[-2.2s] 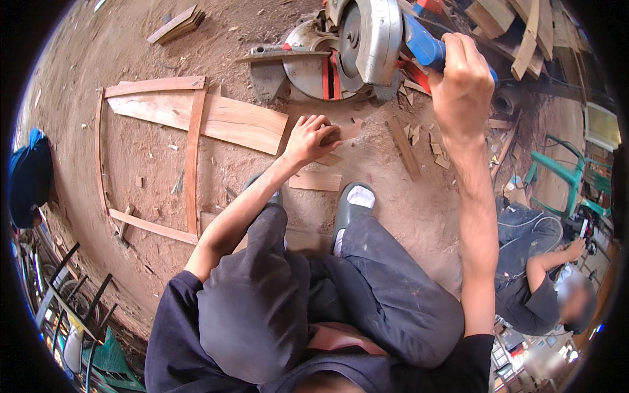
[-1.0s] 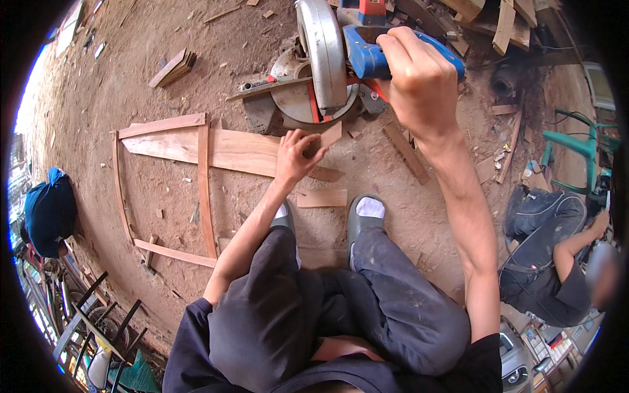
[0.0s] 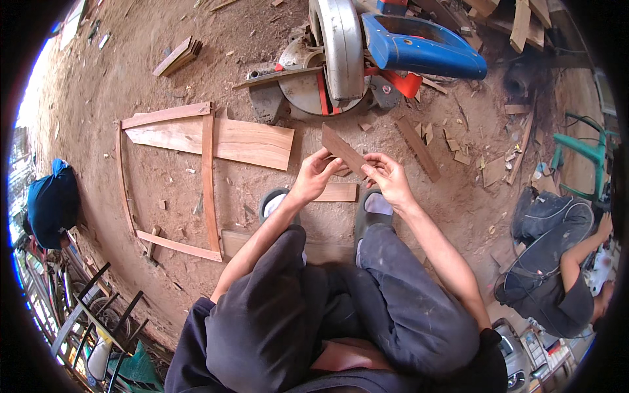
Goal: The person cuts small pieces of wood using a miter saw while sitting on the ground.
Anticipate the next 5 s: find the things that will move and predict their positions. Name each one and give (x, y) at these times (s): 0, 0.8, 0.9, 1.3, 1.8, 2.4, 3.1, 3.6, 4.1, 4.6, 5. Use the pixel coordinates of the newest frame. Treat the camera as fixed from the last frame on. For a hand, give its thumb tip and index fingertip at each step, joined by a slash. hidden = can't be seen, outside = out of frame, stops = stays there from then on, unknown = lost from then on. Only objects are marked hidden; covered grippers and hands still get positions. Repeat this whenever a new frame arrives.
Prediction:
small reddish angle-cut wood slat: (345, 151) (347, 159) (352, 155) (376, 134) (372, 131) (366, 119) (314, 96) (316, 85) stops
left hand: (339, 160)/(341, 141) (296, 133)/(278, 106) (281, 123)/(263, 101) (279, 121)/(262, 102) (279, 117)/(263, 99) (278, 114)/(269, 91) (312, 113)/(304, 94) (313, 101)/(306, 81) stops
right hand: (364, 167)/(362, 160) (366, 166)/(364, 161) (374, 155)/(372, 151) (396, 137)/(392, 134) (392, 130)/(387, 128) (386, 118)/(381, 118) (422, 119)/(433, 95) (393, 81)/(408, 50) (400, 126)/(399, 104) (390, 133)/(389, 109) (383, 142)/(390, 114)

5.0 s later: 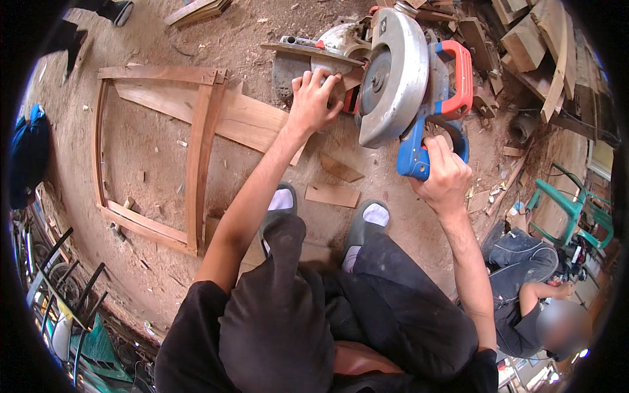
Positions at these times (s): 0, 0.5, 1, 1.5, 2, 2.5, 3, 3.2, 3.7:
right hand: (409, 165)/(426, 143) (395, 165)/(418, 144) (403, 161)/(418, 143) (401, 161)/(417, 144) (400, 163)/(418, 144) (407, 161)/(421, 143) (414, 157)/(422, 143) (406, 161)/(422, 144) (409, 161)/(421, 145)

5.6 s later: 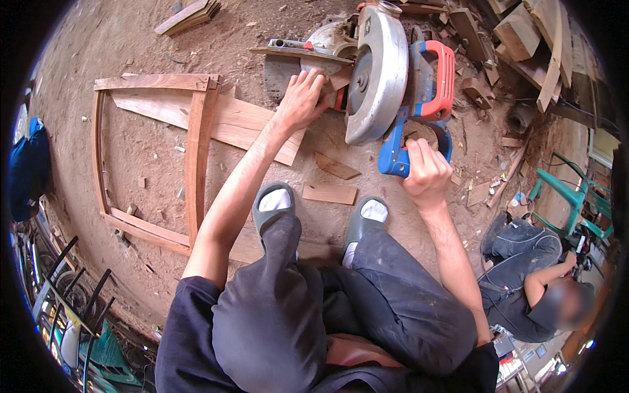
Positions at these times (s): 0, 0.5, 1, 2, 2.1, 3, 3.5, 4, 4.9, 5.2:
right hand: (410, 152)/(410, 143) (407, 153)/(408, 144) (404, 153)/(405, 146) (403, 156)/(406, 146) stops

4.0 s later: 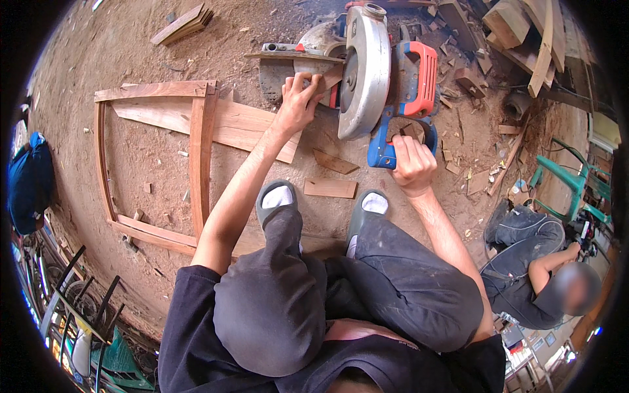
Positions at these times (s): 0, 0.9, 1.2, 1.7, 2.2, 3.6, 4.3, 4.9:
small reddish angle-cut wood slat: (329, 79) (330, 79) (329, 79) (330, 78) (330, 77) (307, 141) (332, 163) (328, 162)
right hand: (396, 146)/(396, 138) (394, 148)/(395, 139) (394, 148)/(395, 139) (390, 151)/(394, 138) (391, 150)/(393, 138) (427, 117)/(452, 87) (399, 192)/(407, 184) (336, 178)/(342, 157)

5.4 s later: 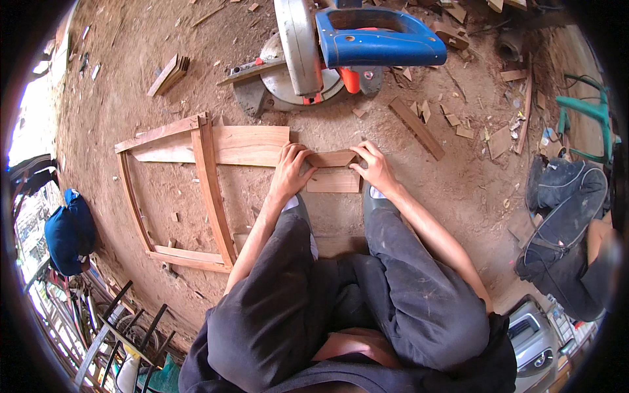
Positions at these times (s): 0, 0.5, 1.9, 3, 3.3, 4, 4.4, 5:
small reddish angle-cut wood slat: (331, 158) (330, 157) (352, 129) (332, 173) (235, 132) (176, 88) stops
small brown angle-cut wood slat: (331, 163) (330, 161) (323, 168) (329, 169) (236, 136) (177, 86) stops
left hand: (314, 169)/(310, 151) (313, 170)/(310, 151) (313, 163)/(314, 163) (317, 161)/(307, 149) (225, 131)/(219, 124) (169, 95)/(147, 107) (195, 107)/(185, 100) (327, 184)/(319, 163)
right hand: (352, 168)/(352, 148) (350, 161)/(349, 143) (363, 145)/(360, 138) (347, 172)/(340, 162) (352, 170)/(345, 159) (368, 172)/(365, 165) (360, 185)/(358, 168) (355, 179)/(356, 175)

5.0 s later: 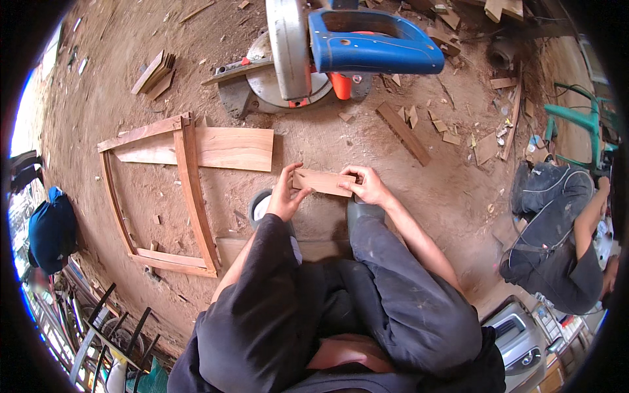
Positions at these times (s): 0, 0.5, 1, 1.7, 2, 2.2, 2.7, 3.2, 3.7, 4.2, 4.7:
short pale rectangular wood piece: (324, 183) (331, 166) stops
narrow brown wood strip: (397, 126) (398, 127) (383, 146) (332, 139) (360, 147) (390, 146) (466, 158) (461, 155) (440, 138) (450, 132) (338, 224)
long wide plank with pointed end: (200, 147) (200, 147) (200, 148) (225, 160) (242, 161) (262, 159) (329, 160) (332, 160) (311, 155) (312, 150) (308, 141)
small diamond-shaped wood offcut: hidden hidden hidden (203, 128) (203, 128) (203, 128) (203, 128) (204, 129) (196, 33) (192, 28) (192, 28)
left hand: (311, 189)/(303, 167) (311, 172)/(302, 150) (262, 175)/(267, 124) (297, 188)/(295, 145) (212, 202)/(207, 181) (209, 201)/(196, 181) (194, 196)/(169, 179) (208, 136)/(200, 126) (190, 63)/(180, 55) (291, 174)/(291, 129) (287, 163)/(287, 119)
right hand: (340, 184)/(340, 180) (408, 146)/(415, 130) (385, 159)/(392, 144) (311, 167)/(313, 165) (339, 168)/(340, 167) (369, 163)/(370, 160) (443, 164)/(445, 160) (443, 163)/(445, 162) (426, 151)/(429, 149) (444, 139)/(434, 134) (353, 198)/(359, 197)

